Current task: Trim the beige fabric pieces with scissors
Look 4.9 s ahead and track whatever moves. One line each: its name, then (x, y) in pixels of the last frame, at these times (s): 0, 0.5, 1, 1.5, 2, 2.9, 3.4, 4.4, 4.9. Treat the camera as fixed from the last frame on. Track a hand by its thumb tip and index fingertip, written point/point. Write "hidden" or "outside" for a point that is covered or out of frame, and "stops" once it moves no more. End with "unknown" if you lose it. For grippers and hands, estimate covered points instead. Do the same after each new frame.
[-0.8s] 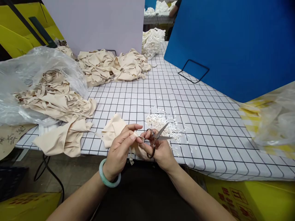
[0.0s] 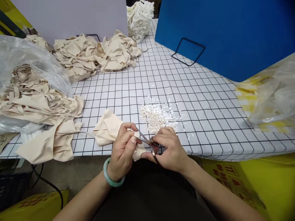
metal scissors: (150, 143) (150, 143) (148, 144) (147, 144) (161, 142) (108, 141) (133, 124) (130, 124) (137, 131)
beige fabric piece: (113, 131) (113, 130) (113, 130) (112, 130) (121, 127) (105, 135) (115, 142) (109, 142) (113, 144)
left hand: (135, 136)/(139, 147) (136, 137)/(142, 146) (135, 139)/(142, 146) (135, 139)/(142, 147) (150, 133)/(155, 142) (95, 151)/(92, 160) (117, 150)/(119, 152) (110, 139)/(120, 148) (116, 140)/(125, 148)
right hand: (140, 154)/(158, 152) (139, 153)/(159, 152) (138, 153)/(157, 152) (138, 153)/(157, 153) (151, 145)/(169, 151) (109, 146)/(108, 142) (119, 132)/(123, 125) (119, 134)/(118, 127) (123, 139)/(126, 133)

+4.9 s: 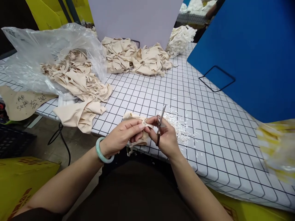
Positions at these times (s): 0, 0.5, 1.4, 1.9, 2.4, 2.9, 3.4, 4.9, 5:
metal scissors: (159, 125) (159, 129) (142, 109) (146, 116) (147, 135) (151, 131) (157, 138) (167, 140) (169, 140)
beige fabric piece: (137, 128) (140, 128) (131, 119) (136, 125) (138, 123) (142, 122) (140, 122) (145, 120) (147, 120)
left hand: (146, 124)/(149, 134) (152, 127)/(152, 137) (131, 101)/(137, 111) (141, 110)/(147, 119) (140, 109)/(143, 119) (148, 116)/(152, 128) (155, 125)/(155, 135) (166, 130)/(166, 141) (169, 130)/(168, 140)
right hand: (145, 128)/(148, 124) (144, 130)/(145, 126) (125, 113)/(130, 115) (132, 119)/(136, 117) (136, 135)/(139, 130) (136, 132)/(141, 134) (147, 143)/(158, 147) (159, 138)/(172, 152) (161, 138)/(174, 152)

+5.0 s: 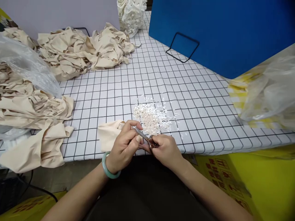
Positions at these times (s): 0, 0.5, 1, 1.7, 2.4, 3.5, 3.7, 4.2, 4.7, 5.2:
metal scissors: (148, 140) (117, 146) (106, 18) (121, 106) (125, 116) (120, 138) (117, 141) (126, 135) (104, 107) (95, 91)
beige fabric piece: (112, 134) (112, 137) (45, 4) hidden hidden hidden hidden hidden hidden hidden
beige fabric piece: hidden hidden hidden hidden (82, 116) (55, 118) (57, 116) (54, 117) (58, 118) (39, 119)
left hand: (140, 135)/(144, 146) (110, 154)/(114, 146) (86, 44)/(74, 24) (103, 108)/(95, 99) (67, 120)/(69, 117) (94, 138)/(88, 120) (96, 140)/(88, 121) (104, 145)/(98, 120) (67, 110)/(67, 108) (37, 115)/(34, 102)
right hand: (139, 142)/(157, 150) (124, 154)/(118, 146) (92, 33)/(102, 39) (114, 113)/(121, 114) (116, 122)/(123, 117) (115, 144)/(123, 139) (113, 145)/(125, 144) (117, 142)/(129, 142) (95, 113)/(101, 109) (85, 101)/(95, 98)

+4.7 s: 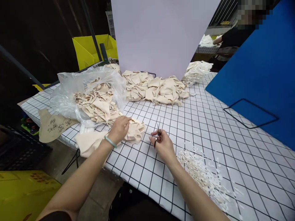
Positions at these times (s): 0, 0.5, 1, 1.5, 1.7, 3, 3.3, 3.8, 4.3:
metal scissors: (158, 134) (160, 121) (185, 183) (154, 160) (174, 149) (180, 186) (180, 186) (179, 185) (210, 195)
beige fabric piece: (134, 131) (135, 130) (135, 136) (140, 151) (146, 155) (174, 157) (174, 157) (175, 158) (189, 164)
left hand: (132, 123)/(134, 123) (128, 124)/(131, 116) (152, 152)/(160, 155) (155, 170)/(159, 180) (151, 167)/(154, 175) (173, 174)/(179, 188) (173, 176)/(180, 189) (175, 177)/(182, 193) (203, 189)/(204, 201)
right hand: (149, 135)/(153, 134) (150, 124)/(155, 124) (162, 179)/(169, 181) (148, 164)/(152, 159) (156, 158)/(162, 154) (169, 195)/(190, 206) (170, 194)/(191, 206) (170, 194)/(190, 207) (202, 194)/(217, 217)

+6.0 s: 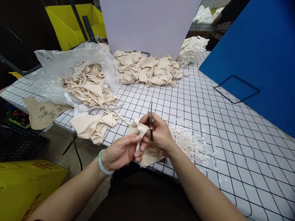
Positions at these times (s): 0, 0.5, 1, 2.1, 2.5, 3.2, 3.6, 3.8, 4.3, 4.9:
metal scissors: (151, 122) (148, 129) (157, 148) (172, 155) (203, 151) (186, 38) (152, 108) (126, 103) (159, 128) (154, 133)
beige fabric piece: (147, 145) (145, 150) (147, 145) (144, 143) (152, 153) (150, 56) (147, 66) stops
beige fabric piece: hidden hidden hidden hidden hidden (91, 85) (91, 85) (91, 85) (91, 89) (138, 124)
left hand: (141, 135)/(147, 141) (141, 132)/(146, 140) (146, 138)/(151, 151) (169, 147)/(175, 158) (175, 142)/(171, 151) (147, 62)/(153, 45) (150, 118)/(149, 108) (136, 125)/(133, 118) (123, 117)/(126, 117) (154, 142)/(157, 149)
right hand: (141, 129)/(144, 123) (132, 138)/(138, 135) (148, 156)/(164, 160) (163, 157)/(179, 170) (189, 154)/(200, 161) (172, 51)/(178, 51) (144, 109)/(146, 112) (126, 109)/(125, 105) (148, 132)/(157, 131) (148, 138)/(150, 133)

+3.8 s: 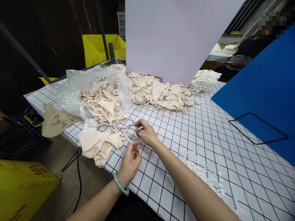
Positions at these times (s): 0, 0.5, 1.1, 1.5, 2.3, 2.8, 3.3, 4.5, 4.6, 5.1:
metal scissors: (136, 126) (170, 164) (165, 171) (178, 190) (184, 203) (177, 203) (179, 204) (220, 198) (191, 184) (161, 168)
beige fabric piece: (108, 109) (111, 119) (157, 180) (156, 179) (176, 188) (185, 184) (188, 183) (159, 171) (158, 170) (153, 171)
left hand: (144, 153)/(142, 143) (132, 143)/(135, 142) (165, 187)/(167, 195) (156, 185)/(160, 195) (162, 177)/(169, 192) (171, 189)/(175, 207) (175, 194)/(179, 209) (133, 152)/(141, 148) (134, 151)/(139, 150) (139, 155)/(139, 158)
right hand: (135, 132)/(135, 127) (158, 166)/(167, 167) (158, 178)/(160, 169) (164, 189)/(163, 180) (166, 203)/(167, 194) (164, 214)/outside (167, 213)/outside (201, 192)/(207, 194) (180, 183)/(185, 180) (150, 168)/(153, 164)

